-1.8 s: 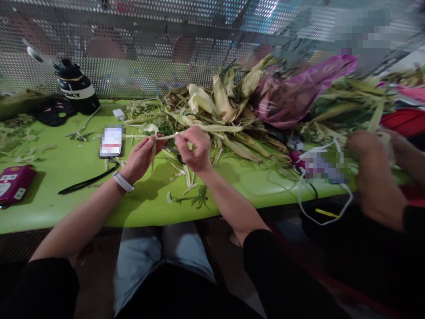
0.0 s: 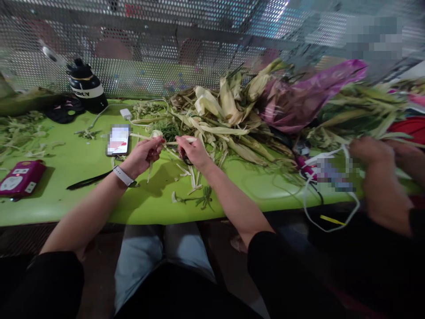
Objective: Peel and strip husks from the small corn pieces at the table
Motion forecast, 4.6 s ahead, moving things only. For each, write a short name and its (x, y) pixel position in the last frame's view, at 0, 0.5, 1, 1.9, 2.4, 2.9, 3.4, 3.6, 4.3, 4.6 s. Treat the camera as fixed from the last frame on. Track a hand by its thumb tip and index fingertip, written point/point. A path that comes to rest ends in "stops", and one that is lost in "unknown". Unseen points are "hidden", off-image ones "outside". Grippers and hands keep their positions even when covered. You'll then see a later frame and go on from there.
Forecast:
left hand: (163, 137)/(162, 142) (172, 144)/(169, 148) (167, 141)/(166, 146) (167, 143)/(167, 146) (163, 140)/(164, 138) (162, 143)/(159, 140) (169, 150)/(165, 153) (170, 148)/(165, 149) (170, 143)/(163, 153) (163, 140)/(166, 147)
right hand: (175, 136)/(181, 151) (174, 137)/(173, 141) (174, 138)/(176, 140) (194, 124)/(196, 123) (156, 161)/(160, 162) (175, 149)/(174, 142) (169, 145)/(168, 146) (171, 139)/(172, 142) (169, 140)/(172, 143) (179, 138)/(175, 137)

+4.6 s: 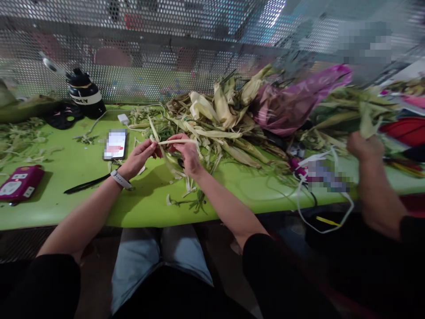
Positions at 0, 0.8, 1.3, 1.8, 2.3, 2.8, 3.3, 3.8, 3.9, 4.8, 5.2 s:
left hand: (157, 145)/(160, 151) (160, 149)/(159, 147) (156, 149)/(155, 149) (159, 152)/(160, 147) (160, 153)/(161, 147) (163, 154)/(163, 152) (154, 149)/(155, 145) (160, 159)/(164, 155) (160, 157)/(163, 148) (157, 151)/(158, 153) (158, 147)/(161, 150)
right hand: (171, 143)/(169, 142) (163, 152)/(158, 147) (155, 159)/(148, 156) (163, 146)/(164, 150) (162, 148)/(165, 152) (164, 146)/(167, 152) (158, 158)/(156, 157) (164, 148)/(164, 153) (165, 147)/(166, 151) (163, 150)/(161, 154) (164, 148)/(165, 151)

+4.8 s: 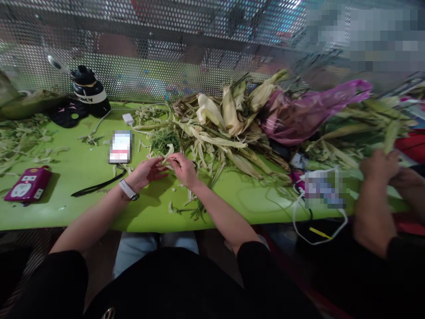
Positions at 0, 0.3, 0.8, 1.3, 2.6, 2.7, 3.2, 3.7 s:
right hand: (169, 159)/(166, 162) (170, 157)/(170, 159) (166, 159)/(172, 150) (165, 164)/(164, 165) (169, 158)/(171, 159) (169, 157)/(172, 156) (172, 162)/(172, 153) (168, 163)/(168, 165)

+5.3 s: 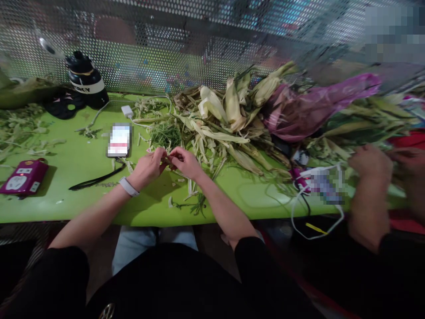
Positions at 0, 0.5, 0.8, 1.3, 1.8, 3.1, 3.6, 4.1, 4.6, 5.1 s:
small pale corn piece with husk strips: (166, 159) (171, 160) (177, 168) (176, 165) (173, 166) (171, 162) (171, 159) (166, 151) (164, 147) (164, 147)
left hand: (168, 164)/(167, 155) (169, 168)/(169, 163) (177, 175)/(175, 178) (177, 173)/(173, 176) (173, 169)/(171, 173) (174, 160)/(175, 166) (177, 164)/(173, 168) (171, 154)/(161, 160) (167, 150)/(170, 149) (167, 150)/(170, 148)
right hand: (168, 158)/(169, 159) (173, 152)/(175, 155) (183, 141)/(184, 145) (171, 151)/(176, 155) (170, 158)/(173, 160) (171, 154)/(176, 155) (183, 141)/(186, 146) (176, 147)/(181, 152) (162, 164)/(162, 163) (161, 166)/(162, 166)

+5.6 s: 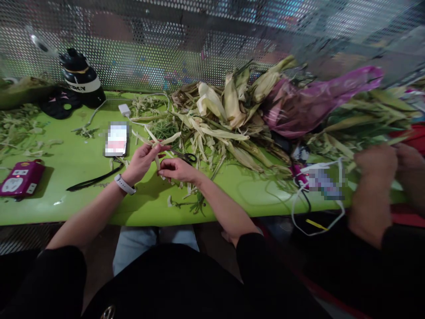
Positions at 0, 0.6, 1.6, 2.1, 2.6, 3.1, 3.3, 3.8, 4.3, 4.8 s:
small pale corn piece with husk strips: (158, 145) (159, 149) (163, 157) (170, 157) (172, 167) (166, 161) (169, 160) (167, 151) (162, 152) (160, 148)
left hand: (161, 146)/(164, 144) (167, 152)/(163, 152) (175, 172)/(172, 174) (174, 163)/(176, 166) (176, 168)/(175, 174) (171, 158)/(171, 163) (172, 161)/(171, 166) (165, 150)/(170, 154) (166, 154)/(166, 155) (163, 150)/(167, 148)
right hand: (159, 174)/(161, 174) (166, 154)/(170, 159) (163, 161)/(162, 159) (168, 152)/(169, 151) (170, 149)/(171, 150) (170, 150)/(175, 156) (173, 146)/(178, 154) (173, 154)/(176, 157) (174, 149)/(176, 146) (158, 166)/(162, 168)

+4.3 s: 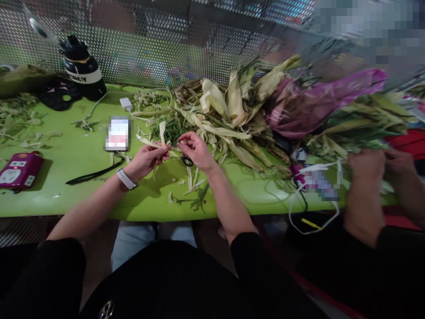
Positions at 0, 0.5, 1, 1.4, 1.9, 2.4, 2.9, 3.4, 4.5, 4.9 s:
small pale corn piece with husk strips: (165, 147) (163, 143) (159, 140) (169, 150) (173, 155) (173, 152) (173, 151) (168, 146) stops
left hand: (169, 149)/(168, 151) (166, 145)/(169, 144) (161, 140)/(165, 139) (172, 150)/(171, 158) (177, 164)/(178, 169) (174, 157)/(174, 160) (173, 156)/(173, 157) (167, 147)/(167, 151) (168, 151)/(171, 143) (166, 147)/(169, 152)
right hand: (177, 145)/(179, 142) (160, 161)/(164, 164) (167, 156)/(173, 162) (178, 139)/(182, 156) (174, 145)/(170, 150) (180, 140)/(174, 144) (181, 137)/(178, 144) (174, 147)/(178, 152) (184, 138)/(182, 135) (175, 154)/(170, 150)

